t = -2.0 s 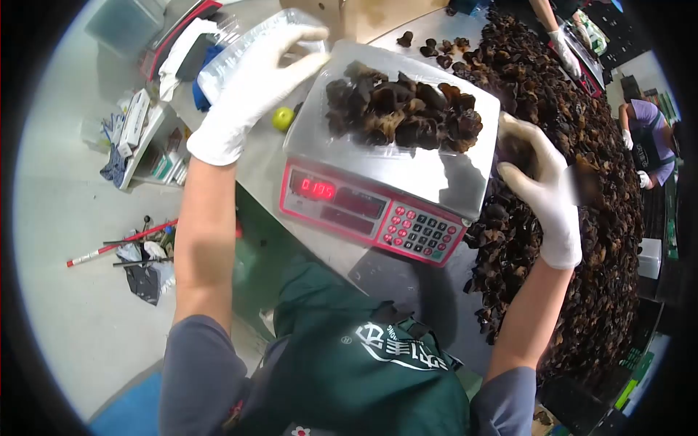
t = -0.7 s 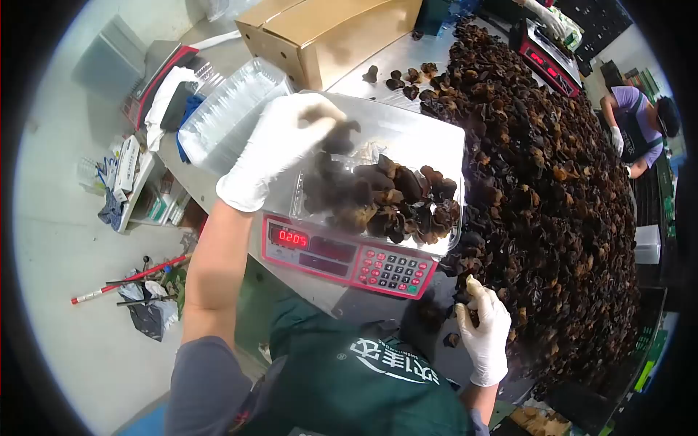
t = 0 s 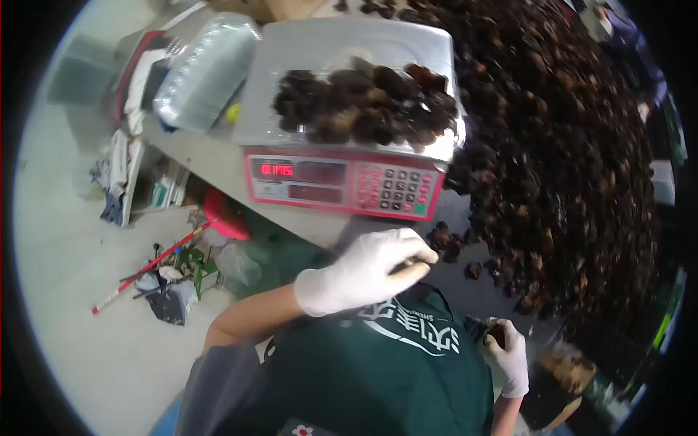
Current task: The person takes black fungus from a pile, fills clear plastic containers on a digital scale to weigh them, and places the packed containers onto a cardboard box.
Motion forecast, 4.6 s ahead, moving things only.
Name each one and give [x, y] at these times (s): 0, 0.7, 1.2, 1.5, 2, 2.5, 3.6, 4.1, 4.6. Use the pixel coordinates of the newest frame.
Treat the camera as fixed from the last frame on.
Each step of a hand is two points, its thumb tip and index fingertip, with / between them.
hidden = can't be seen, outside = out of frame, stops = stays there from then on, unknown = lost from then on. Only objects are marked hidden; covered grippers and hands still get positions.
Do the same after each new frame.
small piece of black fungus: hidden hidden hidden hidden hidden hidden hidden [476, 262] [442, 111]
left hand: [417, 268]/[429, 259] [467, 340]/[490, 333] [344, 300]/[407, 266] [232, 199]/[254, 162] [230, 168]/[225, 129] [251, 155]/[247, 113] [243, 106]/[239, 69] [246, 130]/[243, 90] [219, 162]/[208, 123]
right hand: [488, 339]/[491, 325] [473, 282]/[483, 253] [478, 257]/[483, 238] [475, 278]/[474, 263] [458, 85]/[439, 63] [409, 97]/[417, 94] [496, 291]/[499, 285] [469, 257]/[475, 249] [437, 112]/[445, 90]

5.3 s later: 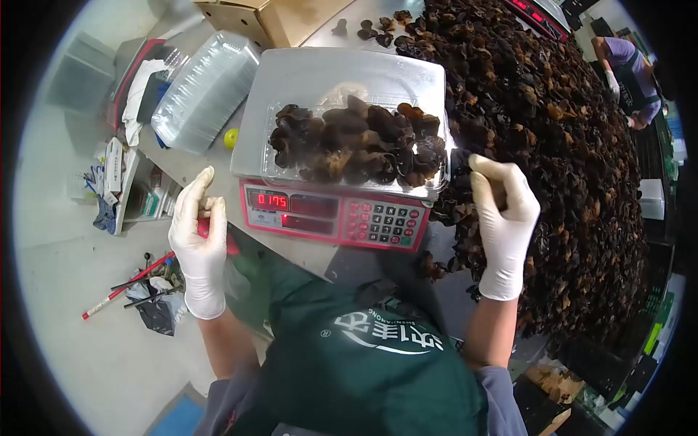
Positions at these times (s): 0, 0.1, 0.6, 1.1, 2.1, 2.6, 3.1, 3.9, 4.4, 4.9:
clear plastic container filled with black fungus: [357, 144] [357, 144] [357, 144] [357, 144] [357, 144] [357, 144] [357, 144] [357, 144] [350, 142] [281, 25]
left hand: [214, 202]/[208, 169] [216, 206]/[210, 174] [232, 189]/[225, 156] [257, 176]/[249, 141] [257, 193]/[245, 162] [240, 197]/[231, 169] [209, 210]/[197, 183] [237, 182]/[232, 149] [267, 165]/[266, 149] [205, 55]/[210, 46]
right hand: [474, 175]/[477, 165] [484, 200]/[485, 192] [509, 219]/[525, 191] [537, 199]/[541, 177] [460, 272]/[460, 264] [472, 257]/[472, 246] [442, 227]/[443, 217] [478, 129]/[476, 118] [440, 166]/[444, 164] [373, 38]/[381, 41]

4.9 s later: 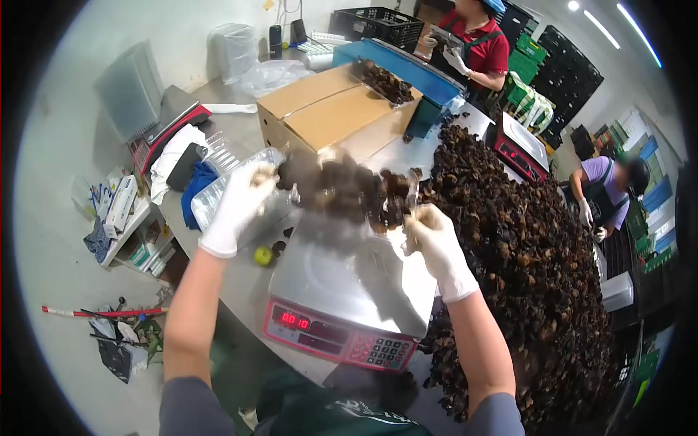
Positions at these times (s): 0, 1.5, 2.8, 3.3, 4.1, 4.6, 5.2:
clear plastic container filled with black fungus: [345, 190] [354, 97] stops
small round green fruit: [263, 255] [236, 301] [302, 276] [257, 256] [261, 281] [248, 287] [248, 287]
clear plastic container: [224, 196] [224, 196] [224, 196] [224, 196] [224, 196] [224, 196] [248, 199]
left hand: [272, 181]/[277, 172] [213, 318]/[258, 289] [269, 315]/[358, 261] [255, 282]/[262, 238] [254, 291]/[251, 260] [251, 295]/[239, 261] [223, 234]/[218, 228]
right hand: [405, 219]/[409, 221] [502, 345]/[497, 330] [483, 357]/[476, 346] [477, 353]/[470, 341] [474, 352]/[468, 340] [476, 355]/[469, 343] [486, 370]/[479, 358]

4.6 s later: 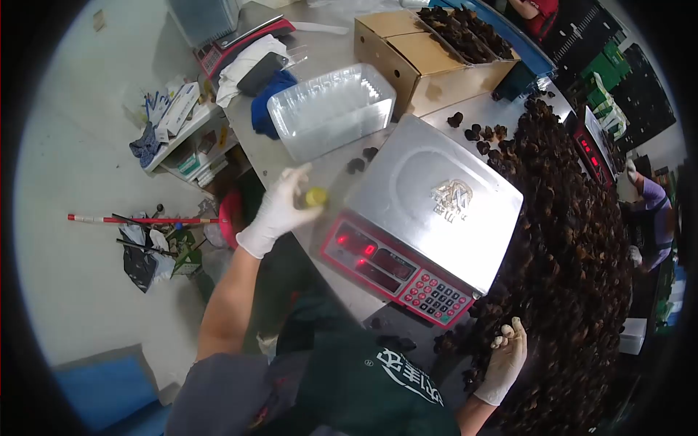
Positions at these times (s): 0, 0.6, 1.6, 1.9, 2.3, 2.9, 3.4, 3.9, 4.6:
clear plastic container: [332, 109] [333, 109] [441, 198] stops
left hand: [316, 208]/[310, 169] [298, 138]/[294, 131] [415, 356]/[432, 351] [378, 328]/[396, 327] [431, 409]/[455, 407] [433, 366]/[465, 351] [430, 370]/[472, 336] [430, 371]/[469, 328] [426, 378]/[469, 334]
right hand: [521, 332]/[517, 318] [523, 352]/[519, 338] [447, 395]/[455, 386] [424, 387]/[429, 372] outside/[427, 431] [462, 390]/[484, 381] [458, 361]/[481, 344] [456, 357]/[476, 336] [441, 376]/[450, 359]

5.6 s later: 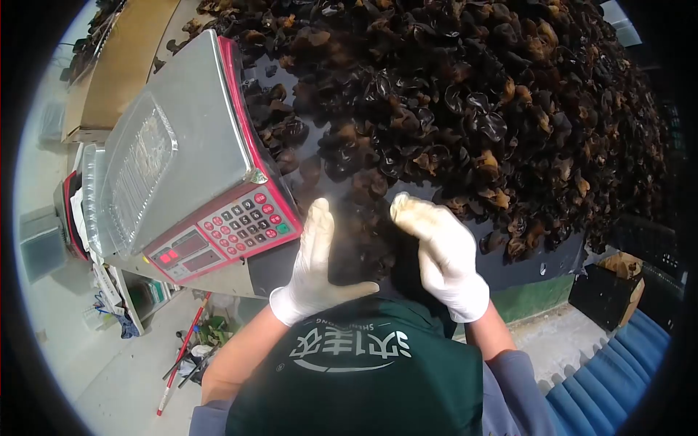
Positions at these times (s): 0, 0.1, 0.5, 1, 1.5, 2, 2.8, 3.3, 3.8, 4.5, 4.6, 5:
left hand: [369, 286]/[325, 210] [370, 287]/[327, 209] [371, 288]/[324, 213] [372, 286]/[324, 208] [371, 286]/[324, 208] [371, 286]/[321, 209] [365, 285]/[331, 210] [367, 282]/[331, 210] [369, 284]/[333, 206] [370, 285]/[333, 210] [368, 284]/[334, 213] [336, 307]/[298, 253]
right hand: [421, 236]/[396, 214] [407, 200]/[389, 163] [385, 265]/[363, 238] [376, 205]/[373, 163] [346, 171]/[341, 157] [378, 209]/[378, 200] [474, 284]/[479, 256] [421, 217]/[408, 188] [404, 193]/[396, 168] [502, 308]/[502, 292] [494, 301]/[495, 283] [474, 257]/[471, 238]

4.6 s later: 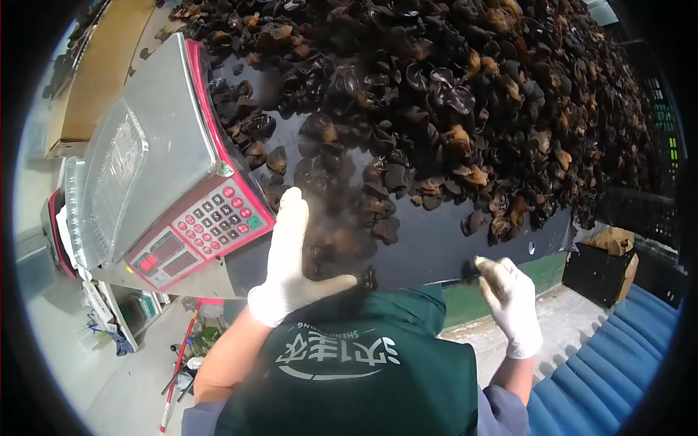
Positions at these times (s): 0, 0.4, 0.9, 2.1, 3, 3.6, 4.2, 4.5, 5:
handful of black fungus: [340, 218] [340, 218] [340, 218] [340, 218] [338, 210] [348, 241] [93, 190] [111, 185] [100, 194]
left hand: [347, 275]/[302, 201] [317, 301]/[271, 246] [307, 299]/[267, 251] [314, 294]/[278, 237] [347, 266]/[288, 183] [346, 258]/[334, 198] [100, 219]/[67, 168] [113, 235]/[83, 175] [84, 226]/[62, 189]
right hand: [483, 283]/[481, 264] [455, 237]/[449, 218] [443, 242]/[445, 231] [409, 259]/[400, 235] [369, 240]/[331, 151] [361, 249]/[337, 204] [103, 188]/[92, 158] [141, 175]/[115, 127] [116, 148]/[108, 100]

